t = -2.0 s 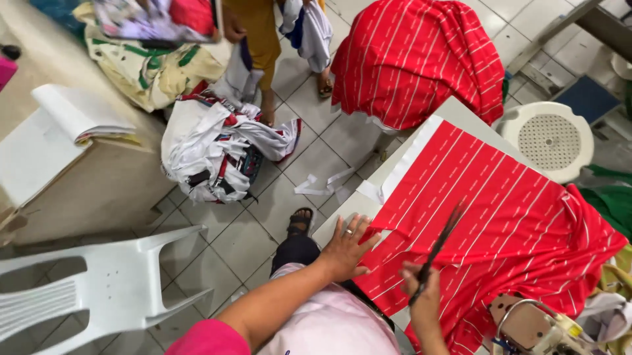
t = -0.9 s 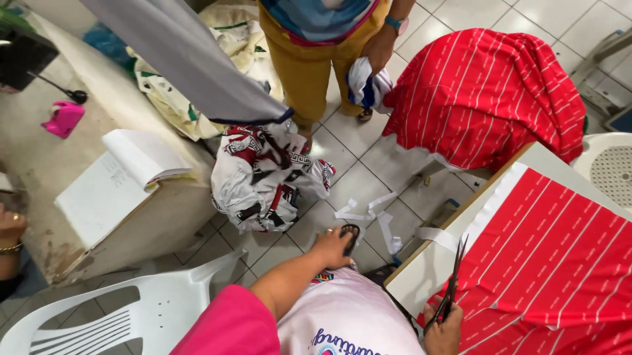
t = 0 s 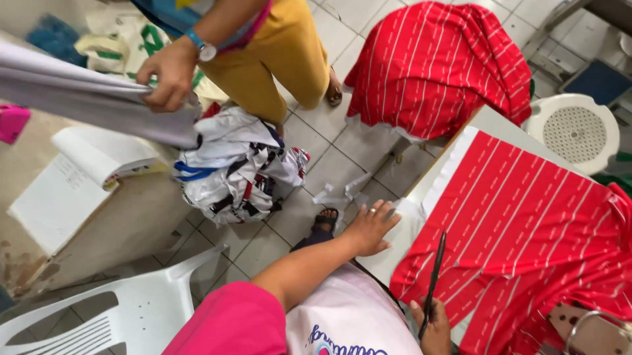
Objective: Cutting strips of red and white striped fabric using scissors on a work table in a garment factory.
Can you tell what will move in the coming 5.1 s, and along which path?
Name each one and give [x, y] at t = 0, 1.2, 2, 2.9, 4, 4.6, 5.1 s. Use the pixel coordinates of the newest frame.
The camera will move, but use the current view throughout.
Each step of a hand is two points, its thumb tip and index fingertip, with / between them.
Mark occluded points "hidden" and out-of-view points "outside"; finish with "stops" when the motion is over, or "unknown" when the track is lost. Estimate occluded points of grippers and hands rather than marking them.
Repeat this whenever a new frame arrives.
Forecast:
black scissors: [433, 289] [410, 261] [434, 226] [457, 188] [435, 290] [423, 273] [437, 256]
left hand: [388, 245]/[398, 215] [391, 265]/[405, 240] [392, 264]/[408, 242] [390, 264]/[404, 245] [371, 254]/[377, 235] [387, 278]/[411, 260] [389, 278]/[411, 261]
right hand: [414, 304]/[420, 304] [400, 265]/[397, 277] [422, 229]/[416, 246] [443, 189]/[441, 208] [427, 308]/[428, 325] [405, 283]/[404, 298] [418, 262]/[420, 279]

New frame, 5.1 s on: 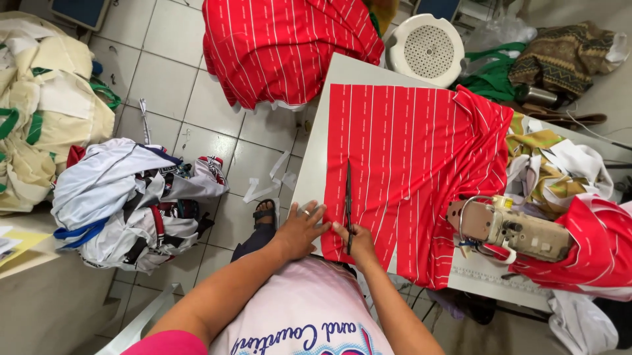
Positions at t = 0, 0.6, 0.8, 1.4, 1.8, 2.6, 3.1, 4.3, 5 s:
black scissors: [349, 209] [352, 177] [352, 170] [353, 143] [354, 132] [375, 223] [363, 252] [365, 198] [368, 166]
left hand: [314, 249]/[328, 224] [312, 241]/[328, 221] [310, 239]/[326, 221] [307, 238]/[324, 221] [305, 240]/[323, 223] [333, 241]/[349, 215] [329, 243]/[344, 217] [327, 243]/[345, 221] [326, 235]/[345, 218]
right hand: [335, 223]/[343, 236] [339, 187]/[345, 203] [337, 183]/[347, 196] [338, 154]/[347, 171] [338, 143]/[351, 158] [370, 240]/[372, 255] [356, 267]/[363, 280] [350, 208]/[358, 223] [354, 178]/[363, 192]

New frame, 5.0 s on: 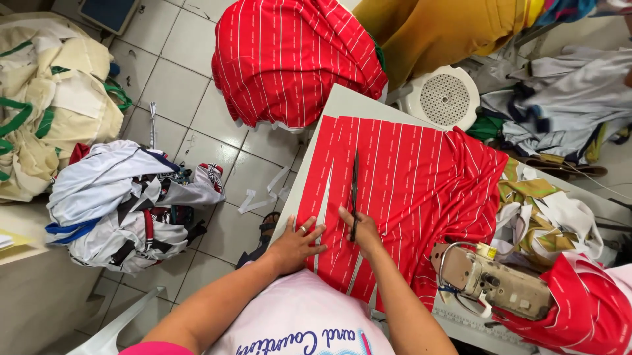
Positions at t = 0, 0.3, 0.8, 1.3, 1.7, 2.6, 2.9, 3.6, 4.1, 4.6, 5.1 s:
black scissors: [354, 197] [358, 184] [360, 164] [376, 175] [373, 277] [366, 295] [389, 276] [360, 294] [357, 275] [352, 256] [356, 232]
left hand: [305, 262]/[326, 247] [304, 259]/[327, 246] [305, 256]/[326, 247] [305, 263]/[325, 244] [334, 272]/[352, 248] [329, 268]/[343, 245] [330, 264]/[341, 240] [329, 246]/[343, 220] [322, 268]/[337, 243] unknown
right hand: [339, 208]/[347, 223] [341, 195]/[351, 209] [343, 175]/[352, 190] [360, 194]/[371, 208] [363, 295]/[374, 284] [359, 314]/[363, 323] [375, 299]/[387, 285] [353, 315]/[356, 323] [347, 289]/[357, 301] [339, 269]/[345, 284] [344, 242]/[349, 257]

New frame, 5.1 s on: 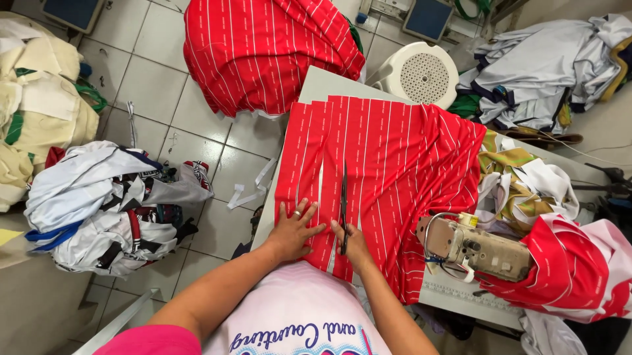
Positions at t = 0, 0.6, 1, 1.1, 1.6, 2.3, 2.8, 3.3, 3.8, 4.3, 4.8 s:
black scissors: [344, 211] [346, 185] [347, 164] [347, 162] [347, 149] [366, 187] [362, 252] [361, 234] [365, 205] [368, 182] [369, 161]
left hand: [309, 249]/[323, 227] [308, 246]/[323, 225] [308, 243]/[322, 224] [308, 243]/[323, 224] [307, 242]/[322, 224] [311, 248]/[330, 221] [329, 258]/[342, 224] [325, 257]/[339, 227] [324, 256]/[339, 226] [322, 252]/[340, 224] [321, 250]/[338, 224]
right hand: [332, 221]/[338, 236] [331, 198]/[341, 211] [332, 175]/[342, 190] [333, 174]/[343, 188] [331, 160]/[345, 175] [359, 204]/[363, 221] [354, 271]/[361, 282] [345, 246]/[355, 261] [349, 217]/[357, 232] [349, 191]/[362, 205] [353, 174]/[366, 186]

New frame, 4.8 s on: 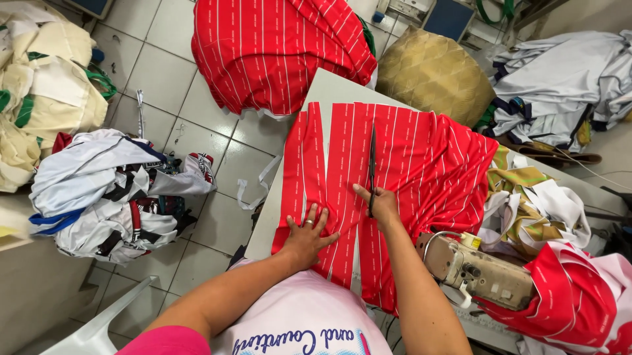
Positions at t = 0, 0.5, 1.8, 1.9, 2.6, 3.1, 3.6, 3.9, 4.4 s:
black scissors: [372, 173] [375, 156] outside outside outside outside outside [357, 308] [371, 207]
red striped fabric sheet: [420, 187] [420, 187] [420, 187] [420, 187] [420, 187] [408, 196] [394, 187] [381, 161] [379, 158]
bunch of red fabric strips: [316, 192] [316, 192] [317, 201] [320, 216] [600, 318] [573, 293] stops
left hand: [316, 260]/[336, 235] [317, 261]/[337, 235] [318, 265]/[325, 262] [328, 288]/[334, 283] outside [388, 236]/[387, 216] [348, 210]/[354, 155] [326, 145]/[327, 93] [302, 198]/[314, 162]
right hand: [355, 185]/[367, 198] [357, 165]/[370, 180] outside outside outside unknown

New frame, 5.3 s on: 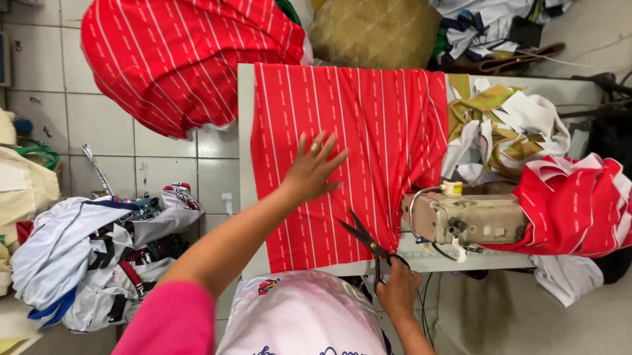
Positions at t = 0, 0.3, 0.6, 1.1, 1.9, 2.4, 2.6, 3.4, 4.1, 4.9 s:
black scissors: [373, 247] [373, 248] [371, 249] [371, 246] [360, 220] [379, 235] [378, 241] [345, 313] [295, 295] [285, 259]
red striped fabric sheet: [341, 163] [345, 159] [344, 159] [341, 155] [343, 146] [341, 160] stops
left hand: [339, 188]/[345, 153] [389, 161]/[401, 128] [311, 93]/[292, 72] [264, 77]/[259, 72] [286, 123]/[273, 75] [287, 160]/[267, 122] [292, 205]/[276, 162] [272, 299]/[271, 268] [250, 314]/[265, 282] [252, 315]/[264, 283]
right hand: [383, 285]/[391, 262] [378, 285]/[390, 263] [378, 286]/[390, 263] [376, 279]/[387, 258] [361, 252]/[374, 235] [380, 268]/[393, 251] [382, 274]/[395, 256] [344, 334]/[353, 335] [282, 318]/[293, 326] [271, 279]/[285, 289]

